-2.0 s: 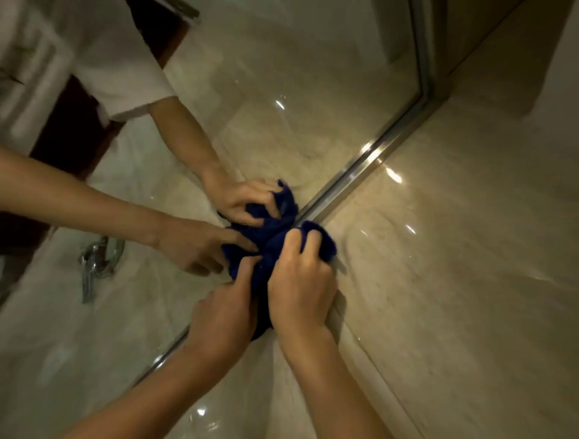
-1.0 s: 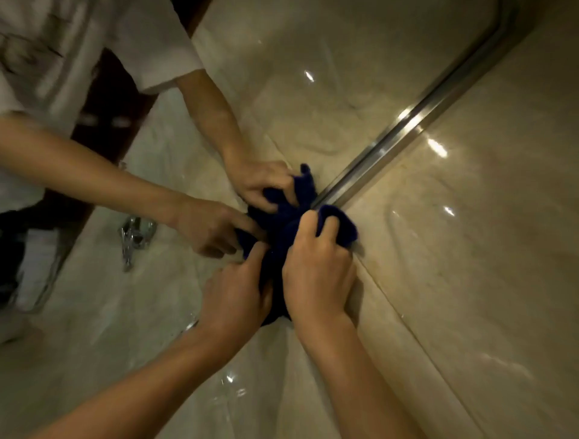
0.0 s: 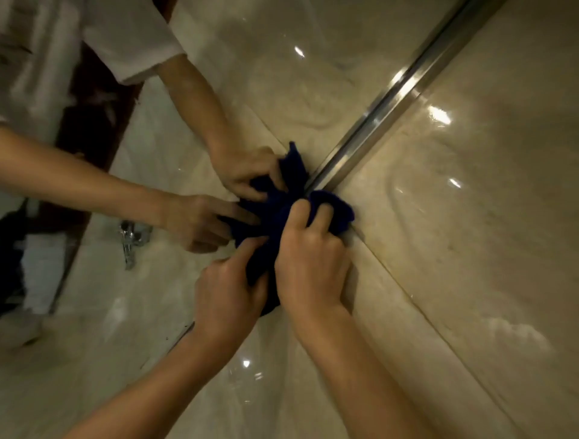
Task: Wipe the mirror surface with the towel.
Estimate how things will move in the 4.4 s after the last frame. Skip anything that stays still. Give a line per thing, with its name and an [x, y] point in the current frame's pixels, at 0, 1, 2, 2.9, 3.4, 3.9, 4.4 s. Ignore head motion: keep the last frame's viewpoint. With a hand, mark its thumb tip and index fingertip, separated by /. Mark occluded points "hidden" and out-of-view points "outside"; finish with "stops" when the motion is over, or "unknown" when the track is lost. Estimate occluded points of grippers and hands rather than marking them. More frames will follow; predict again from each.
blue towel: [289, 235] [274, 259] [250, 277] [244, 287] [206, 325] [227, 301] [187, 348]
left hand: [266, 266]/[267, 236] [245, 287]/[242, 250] [227, 305]/[229, 276] [225, 314]/[223, 294] [186, 337]/[177, 323] [211, 322]/[205, 301] [167, 362]/[167, 338]
right hand: [294, 230]/[300, 223] [264, 264]/[278, 249] [253, 270]/[265, 262] [242, 273]/[253, 260] [216, 308]/[230, 284] [223, 296]/[234, 283] [199, 331]/[207, 314]

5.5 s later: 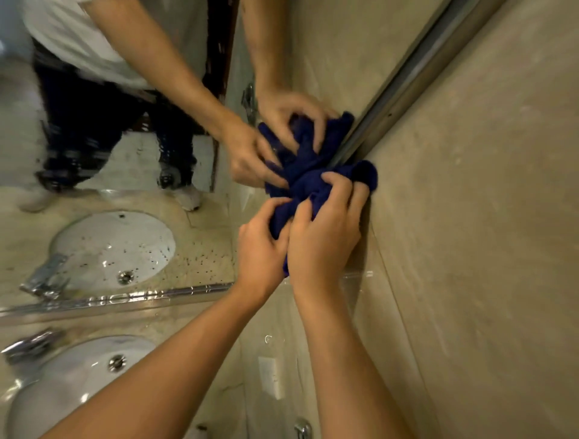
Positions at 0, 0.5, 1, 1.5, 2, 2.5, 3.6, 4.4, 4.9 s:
blue towel: [315, 199] [343, 170] [324, 200] [287, 237] [305, 223] [283, 238] [288, 232] [269, 254] [266, 257]
left hand: [298, 219]/[296, 202] [314, 190]/[315, 172] [313, 223]/[306, 197] [271, 244]/[273, 242] [284, 222]/[282, 212] [272, 251]/[270, 247] [277, 249]/[274, 237] [255, 263]/[251, 249] [261, 274]/[257, 264]
right hand: [311, 198]/[328, 176] [339, 166]/[360, 147] [313, 229]/[324, 222] [290, 228]/[298, 223] [315, 209]/[327, 192] [291, 224]/[301, 218] [296, 228]/[297, 224] [280, 247]/[283, 236] [269, 252]/[271, 250]

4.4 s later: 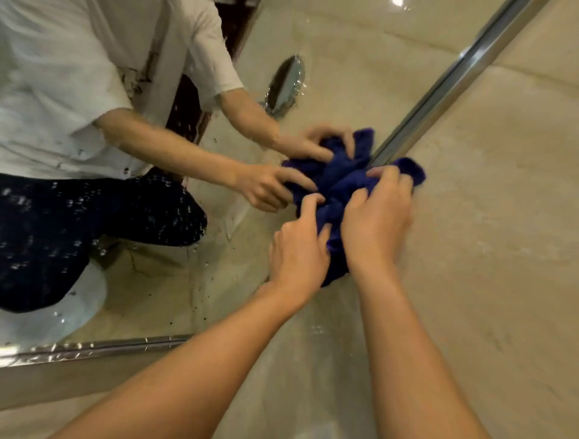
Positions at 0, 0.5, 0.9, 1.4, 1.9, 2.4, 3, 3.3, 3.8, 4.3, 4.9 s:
blue towel: [351, 206] [318, 238] [273, 285] [284, 277] [232, 334] [217, 357] [199, 373] [216, 349] [143, 425] outside outside
left hand: [325, 224]/[322, 203] [300, 274]/[299, 254] [262, 307]/[262, 293] [267, 298]/[269, 272] [229, 350]/[226, 334] [199, 373]/[205, 351] [181, 385]/[188, 362] [207, 364]/[207, 341] [112, 397]/[118, 392] outside unknown
right hand: [371, 190]/[375, 175] [326, 227]/[332, 220] [283, 273]/[289, 266] [295, 265]/[297, 253] [238, 325]/[241, 317] [235, 331]/[234, 319] [219, 352]/[220, 344] [233, 335]/[237, 325] [168, 396]/[181, 375] outside outside

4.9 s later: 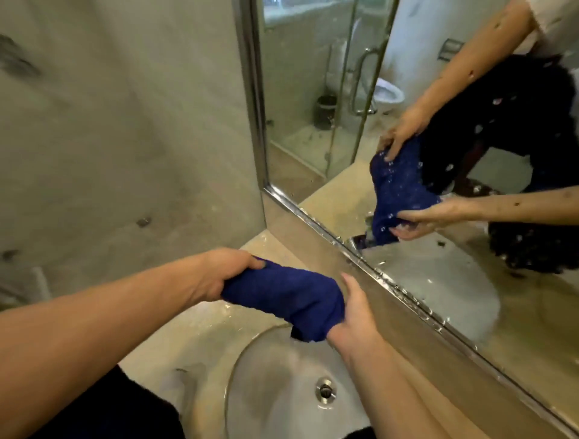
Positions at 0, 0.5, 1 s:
blue towel: [288, 294] [243, 224] [252, 180]
left hand: [266, 270]/[269, 275] [220, 194]/[227, 182] [245, 176]/[247, 164]
right hand: [333, 275]/[314, 280] [259, 213]/[268, 218] [248, 175]/[265, 171]

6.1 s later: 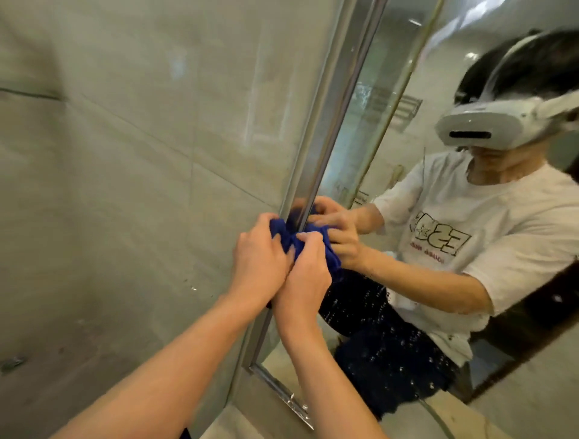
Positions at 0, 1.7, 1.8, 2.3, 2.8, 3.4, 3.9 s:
blue towel: [291, 249] [299, 227] [294, 240] [363, 24] [322, 155] [314, 177] [295, 232]
left hand: [278, 235]/[280, 215] [287, 217]/[284, 204] [281, 232]/[280, 220] [342, 8]/outside [301, 149]/[303, 125] [296, 172]/[296, 147] [278, 224]/[281, 206]
right hand: [269, 217]/[272, 214] [306, 232]/[310, 222] [274, 259]/[279, 246] [362, 27]/outside [324, 152]/[325, 136] [314, 180]/[320, 166] [301, 227]/[301, 213]

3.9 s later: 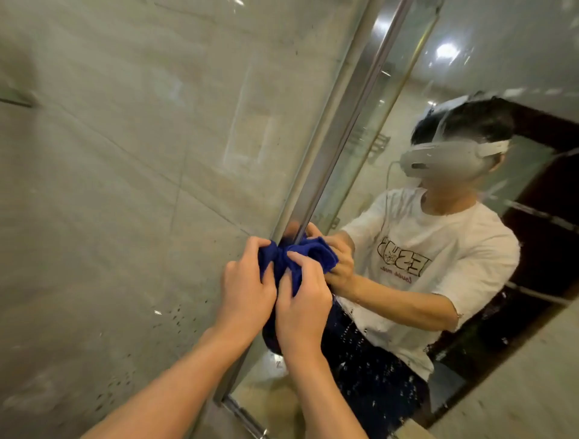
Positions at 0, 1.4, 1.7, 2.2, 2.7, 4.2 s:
blue towel: [282, 270] outside outside outside outside outside
left hand: [266, 261]/[270, 244] outside outside outside outside outside
right hand: [289, 266]/[289, 252] outside outside outside outside outside

